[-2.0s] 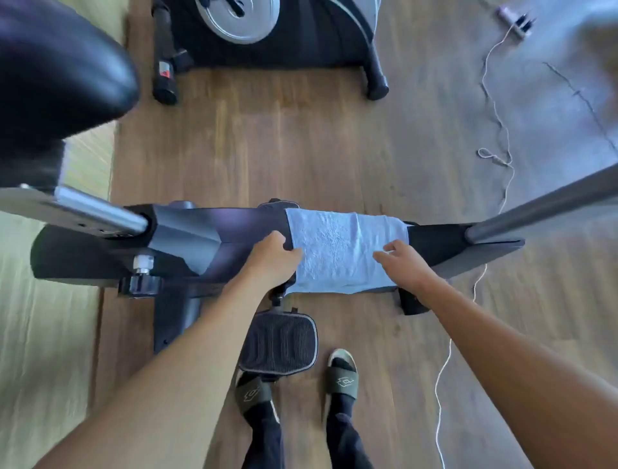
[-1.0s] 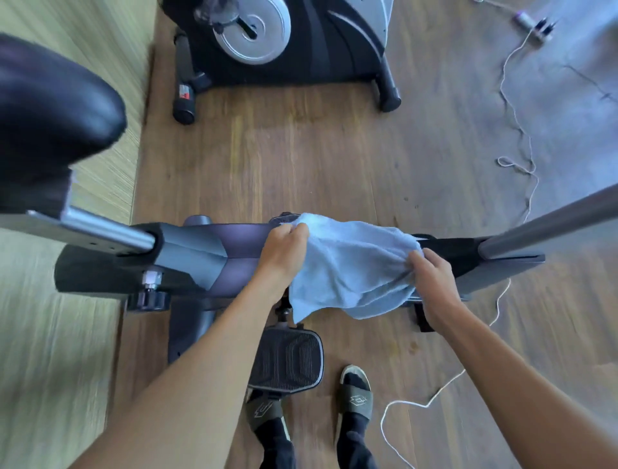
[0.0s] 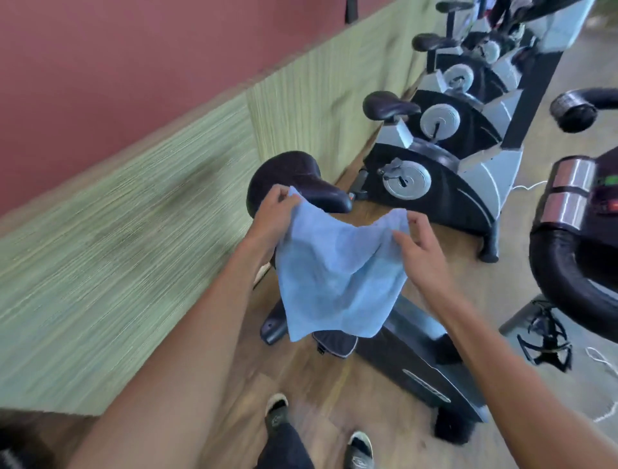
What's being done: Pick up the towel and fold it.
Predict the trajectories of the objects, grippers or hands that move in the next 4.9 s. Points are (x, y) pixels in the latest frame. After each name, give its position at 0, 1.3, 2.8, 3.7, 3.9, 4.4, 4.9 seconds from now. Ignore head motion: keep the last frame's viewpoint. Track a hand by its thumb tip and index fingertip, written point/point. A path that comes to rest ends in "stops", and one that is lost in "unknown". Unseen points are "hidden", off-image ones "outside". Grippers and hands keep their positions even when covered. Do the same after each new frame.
light blue towel: (340, 271) (298, 324) (277, 299) (256, 282) (251, 291) (253, 288) (250, 300)
left hand: (299, 198)/(297, 202) (187, 290)/(187, 242) (120, 253)/(66, 223) (85, 238)/(67, 217) (81, 239)/(68, 221) (79, 254)/(67, 239) (58, 254)/(50, 243)
right hand: (398, 233)/(392, 220) (381, 283)/(366, 236) (375, 198)/(374, 174) (369, 189)/(364, 172) (375, 203)/(358, 176) (371, 190)/(357, 174) (353, 206)/(332, 192)

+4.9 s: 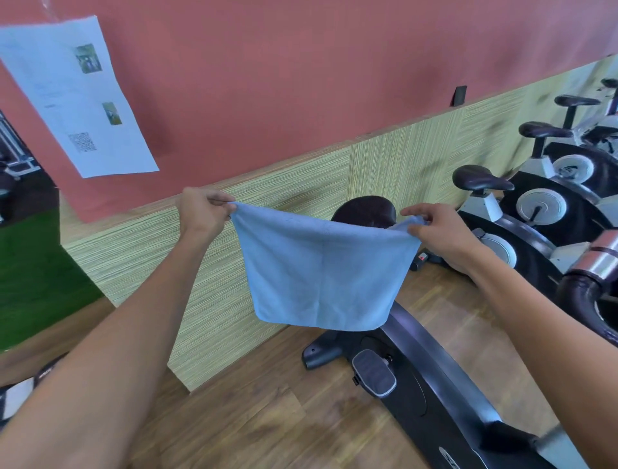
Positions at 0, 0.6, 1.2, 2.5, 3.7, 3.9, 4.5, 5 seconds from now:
light blue towel: (323, 272) (322, 265) (317, 278) (321, 271) (336, 286) (331, 270) (317, 246) (312, 236)
left hand: (231, 208)/(229, 202) (218, 208)/(228, 208) (260, 217)/(260, 228) (304, 211)/(303, 211) (307, 248)/(306, 252) (302, 235)/(303, 237) (277, 224)/(271, 201) (270, 206)/(271, 185)
right hand: (414, 227)/(401, 215) (415, 210)/(420, 223) (381, 219)/(385, 233) (369, 230)/(381, 234) (368, 262)/(367, 262) (375, 258)/(376, 241) (363, 236)/(363, 194) (353, 216)/(354, 194)

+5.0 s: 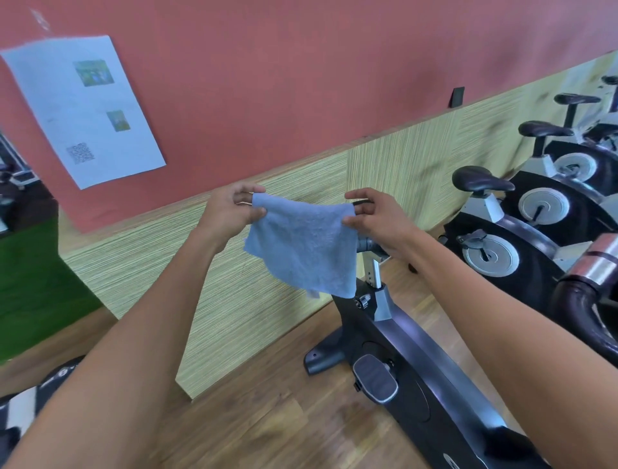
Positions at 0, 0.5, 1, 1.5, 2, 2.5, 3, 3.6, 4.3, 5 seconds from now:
light blue towel: (305, 244) (294, 247) (304, 245) (306, 263) (352, 299) (354, 282) (353, 284) (346, 261) (385, 283) (475, 196)
left hand: (262, 215)/(263, 194) (261, 202)/(274, 181) (266, 204)/(281, 190) (262, 230)/(265, 229) (352, 260)/(344, 265) (376, 238)/(367, 271) (350, 230)/(336, 247) (342, 223)/(346, 240) (369, 284)/(391, 256) (474, 171)/(469, 200)
right hand: (346, 223)/(346, 201) (337, 238)/(341, 229) (346, 243)/(356, 237) (340, 251)/(343, 254) (344, 228)/(351, 221) (390, 249)/(355, 261) (381, 243)/(356, 254) (373, 249)/(366, 265) (402, 274)/(393, 276) (492, 181)/(486, 186)

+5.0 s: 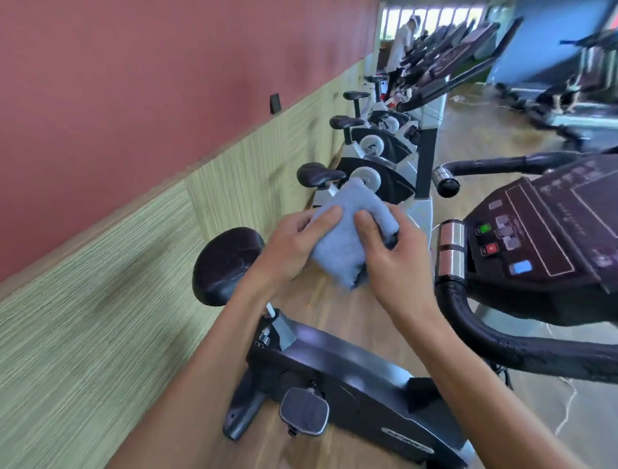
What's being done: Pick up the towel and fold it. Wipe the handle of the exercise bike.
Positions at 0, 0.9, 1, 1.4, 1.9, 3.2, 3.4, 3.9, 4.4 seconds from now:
light blue towel: (350, 232) outside outside outside outside outside outside outside outside
left hand: (340, 208)/(341, 232) outside outside outside outside outside outside outside outside
right hand: (361, 215)/(356, 220) outside outside outside outside outside outside outside outside

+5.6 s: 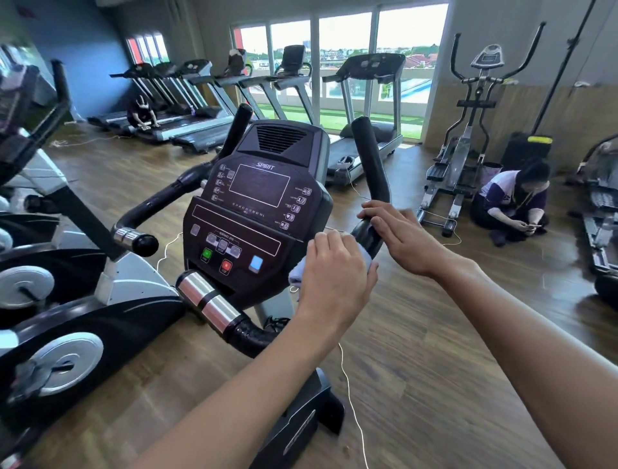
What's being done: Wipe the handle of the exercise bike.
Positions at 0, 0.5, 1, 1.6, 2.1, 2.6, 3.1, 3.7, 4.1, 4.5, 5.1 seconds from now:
light blue towel: (323, 267) (316, 278) (306, 289) (317, 269) (313, 274) (296, 308) (273, 315) (300, 340) (272, 335) (288, 326) (221, 312)
left hand: (368, 261)/(335, 249) (361, 270)/(329, 259) (353, 276)/(318, 252) (369, 253)/(336, 229) (366, 254)/(333, 257) (355, 269)/(312, 247) (337, 293)/(313, 297) (304, 340)/(300, 307) (299, 345)/(297, 308) (315, 337)/(306, 300) (265, 336)/(276, 298)
right hand: (374, 216)/(357, 217) (371, 222)/(360, 211) (362, 221)/(347, 221) (365, 219)/(348, 228) (366, 225)/(351, 231) (367, 222)/(351, 229) (364, 221)/(354, 233) (362, 228)/(350, 220) (342, 246)/(331, 242) (342, 247)/(330, 248) (338, 248)/(330, 249)

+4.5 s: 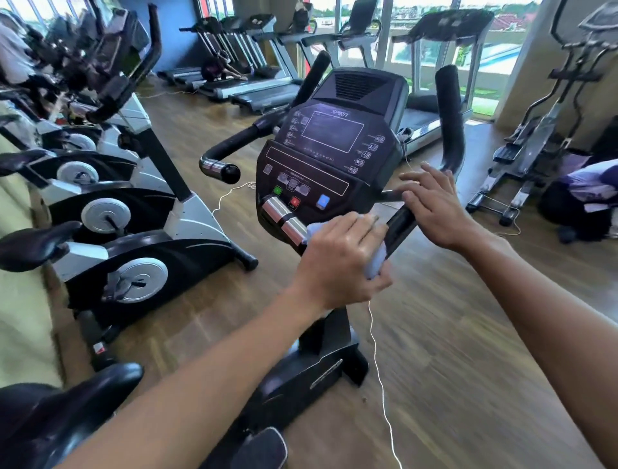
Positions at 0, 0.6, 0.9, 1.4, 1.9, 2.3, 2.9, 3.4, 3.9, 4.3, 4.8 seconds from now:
light blue towel: (352, 250) (301, 225) (281, 205) (266, 185) (273, 223) (271, 213) (277, 226) (266, 214) (284, 234) (295, 241) (279, 237)
left hand: (376, 261)/(371, 230) (335, 250)/(348, 221) (323, 217)/(316, 198) (269, 172)/(275, 164) (302, 216)/(294, 190) (292, 196)/(294, 180) (301, 224)/(305, 206) (294, 204)/(292, 183) (316, 230)/(316, 220) (333, 241)/(330, 234) (327, 217)/(320, 225)
right hand: (409, 191)/(394, 195) (405, 191)/(394, 195) (350, 193)/(343, 186) (347, 208)/(340, 209) (346, 210)/(339, 212) (343, 213)/(337, 216) (342, 214)/(337, 217) (342, 214)/(337, 217) (343, 215)/(338, 217) (353, 204)/(344, 207) (364, 196)/(357, 202)

